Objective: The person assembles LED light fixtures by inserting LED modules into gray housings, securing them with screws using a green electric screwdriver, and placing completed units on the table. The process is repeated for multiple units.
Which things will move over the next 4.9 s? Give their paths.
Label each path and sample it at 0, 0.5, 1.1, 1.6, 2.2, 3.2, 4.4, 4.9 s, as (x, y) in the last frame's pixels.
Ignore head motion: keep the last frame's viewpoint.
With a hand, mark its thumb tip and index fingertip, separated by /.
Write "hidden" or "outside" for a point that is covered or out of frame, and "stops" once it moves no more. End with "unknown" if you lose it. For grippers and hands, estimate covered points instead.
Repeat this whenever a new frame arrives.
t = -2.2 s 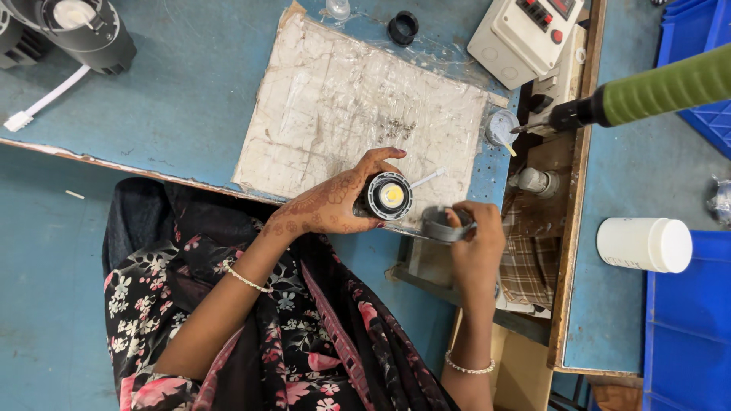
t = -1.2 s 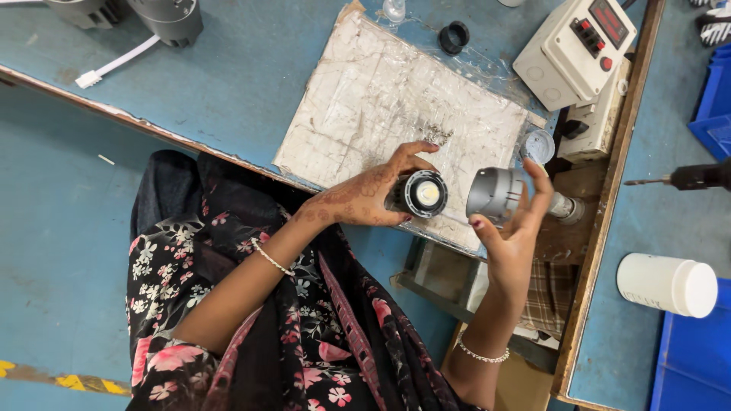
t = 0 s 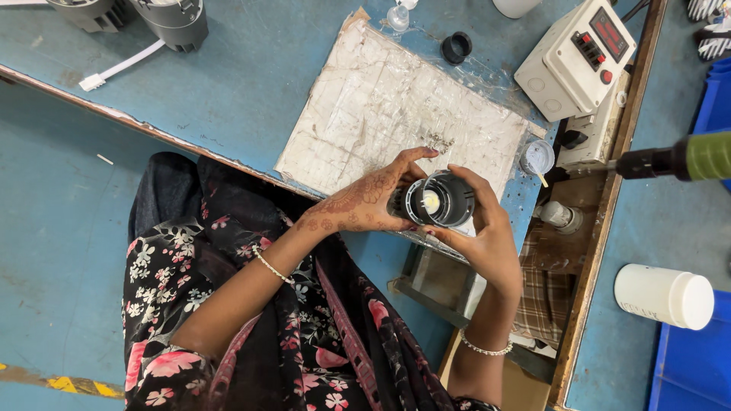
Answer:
LED module with white cable: (419, 202) (419, 203) (420, 202) (422, 202) (398, 224) (401, 214) (416, 225) (410, 211)
gray ring housing: (445, 199) (446, 199) (442, 200) (439, 193) (414, 189) (406, 181) (410, 185) (403, 173)
left hand: (417, 237)/(434, 149) (416, 235)/(431, 153) (415, 235)/(429, 154) (423, 233)/(442, 165) (398, 267)/(427, 171) (401, 235)/(411, 160) (417, 250)/(414, 159) (411, 235)/(401, 153)
right hand: (424, 235)/(453, 169) (425, 234)/(456, 171) (425, 232)/(454, 172) (409, 239)/(470, 178) (396, 243)/(435, 161) (387, 211)/(416, 177) (439, 212)/(412, 200) (400, 223)/(407, 197)

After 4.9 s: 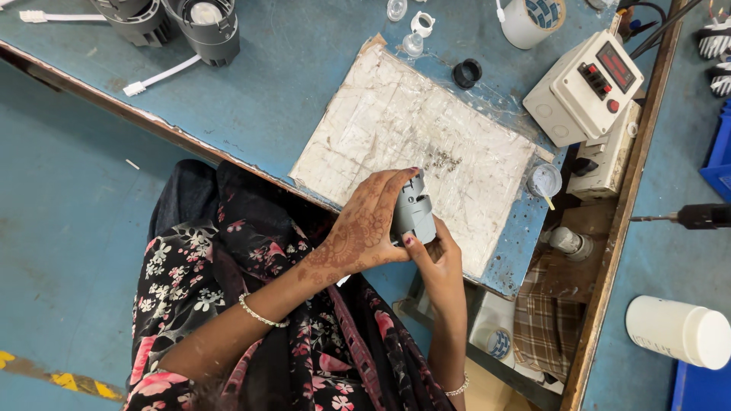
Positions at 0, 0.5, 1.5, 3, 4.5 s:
LED module with white cable: (417, 226) (413, 222) (407, 227) (406, 223) (393, 229)
gray ring housing: (412, 190) (398, 189) (401, 202) (399, 198) hidden
left hand: (417, 249)/(412, 170) (398, 218)/(402, 148) (408, 170)/(409, 186) (409, 170)/(407, 187) (408, 177)/(407, 180)
right hand: (407, 237)/(415, 213) (398, 231)/(419, 201) (384, 228)/(414, 200) (426, 175)/(427, 167) (415, 203)/(420, 205)

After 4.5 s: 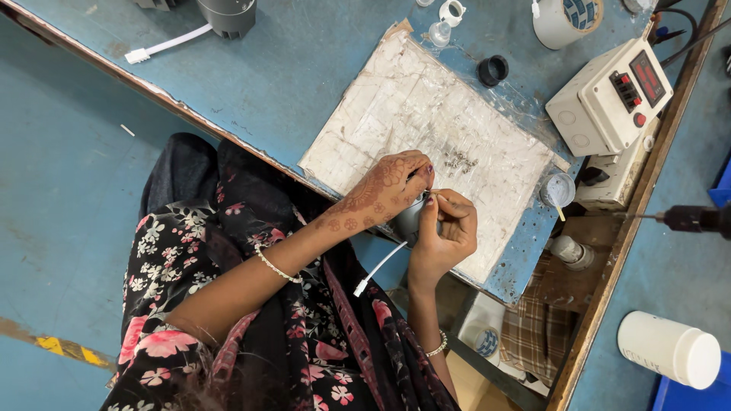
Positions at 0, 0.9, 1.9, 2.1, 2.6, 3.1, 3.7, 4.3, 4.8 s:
LED module with white cable: (408, 225) (412, 225) (422, 225) (430, 225) stops
gray ring housing: hidden hidden (414, 183) (429, 195) (424, 190) stops
green electric screwdriver: (706, 219) (706, 219) (706, 219) (706, 219) (708, 236) (622, 218) (609, 197) (593, 192) (628, 188)
left hand: (429, 173)/(426, 176) (430, 169)/(426, 182) (449, 206)/(434, 142) (456, 263)/(427, 158) (445, 246)/(415, 171) (443, 242)/(417, 170) stops
right hand: (432, 200)/(438, 203) (424, 209)/(425, 198) outside outside outside (729, 294)/(632, 180) (686, 281)/(595, 175) (651, 270)/(574, 172) (673, 257)/(588, 164)

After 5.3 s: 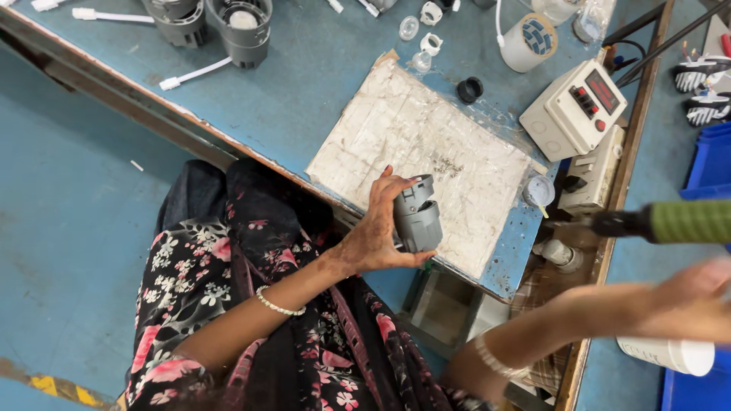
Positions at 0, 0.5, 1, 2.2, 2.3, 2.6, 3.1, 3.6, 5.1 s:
LED module with white cable: (420, 229) (453, 240) (417, 229) (411, 227) (412, 227) (409, 227) (406, 227) (405, 227) (411, 227)
gray ring housing: (413, 193) (452, 199) (423, 196) (414, 194) stops
green electric screwdriver: (680, 221) (680, 221) (680, 221) (680, 221) (680, 221) (680, 221) (680, 221) (680, 221) (580, 175)
left hand: (429, 262)/(410, 179) (427, 278)/(422, 181) (411, 260)/(422, 174) (416, 252)/(421, 176) (416, 252)/(422, 176) (417, 251)/(420, 174) (416, 250)/(421, 176) (415, 249)/(421, 176) (419, 254)/(420, 176)
right hand: (687, 275)/(709, 259) (432, 252)/(467, 222) (392, 239)/(442, 203) (431, 165)/(436, 161) (432, 163)/(437, 158) (437, 189)/(438, 181) (416, 205)/(421, 197) (417, 213)/(418, 198) (673, 243)/(576, 179)

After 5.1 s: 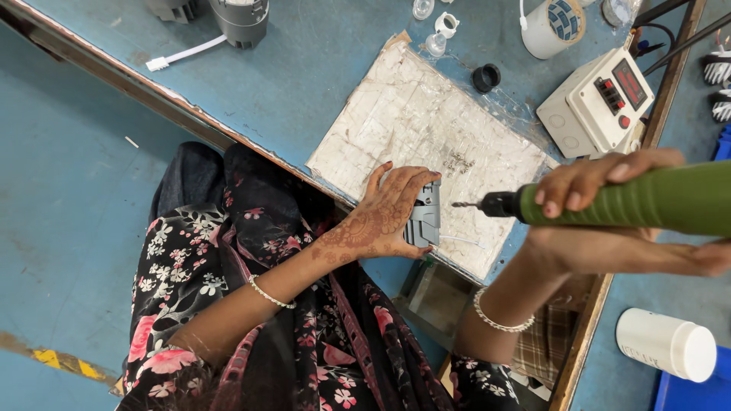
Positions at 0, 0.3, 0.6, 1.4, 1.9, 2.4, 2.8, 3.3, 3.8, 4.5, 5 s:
LED module with white cable: (423, 228) (423, 228) (425, 227) (425, 228) (426, 229) (426, 228) (425, 229) (354, 113) (334, 70) (310, 19) (310, 19)
gray ring housing: (428, 194) (429, 192) (430, 192) (432, 193) (432, 193) (432, 193) (431, 193) (339, 53) outside outside outside
green electric screwdriver: (634, 200) (608, 182) (601, 174) (590, 215) (589, 217) (586, 222) (641, 229) hidden hidden hidden hidden
left hand: (430, 256)/(434, 174) (429, 256)/(434, 175) (429, 257)/(435, 173) (429, 257)/(435, 173) (427, 255)/(436, 174) (429, 258)/(438, 175) (429, 255)/(439, 175) (367, 137)/(356, 50) (324, 27)/outside outside outside
right hand: (728, 273)/(615, 190) (696, 260)/(583, 179) (684, 254)/(574, 172) (678, 290)/(549, 206) (654, 292)/(536, 209) (652, 276)/(533, 206) (700, 258)/(574, 191) outside (476, 226)/(477, 222) (464, 227)/(465, 222) (458, 227)/(461, 224)

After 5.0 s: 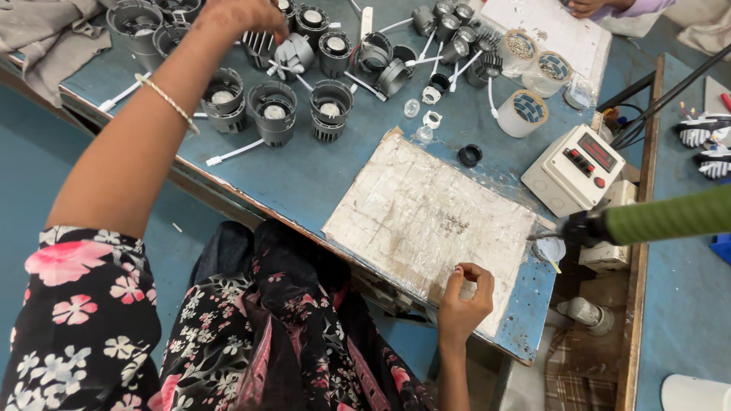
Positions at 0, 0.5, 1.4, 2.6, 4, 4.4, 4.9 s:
LED module with white cable: (260, 48) (303, 105) (389, 222) (393, 225) (427, 255) stops
gray ring housing: (373, 54) (373, 54) (376, 48) (492, 235) (442, 240) stops
right hand: (459, 271)/(461, 268) (461, 270)/(462, 268) (459, 267)/(464, 263) (487, 256)/(498, 228) (437, 278)/(447, 221) (432, 277)/(447, 223) (435, 283)/(451, 221)

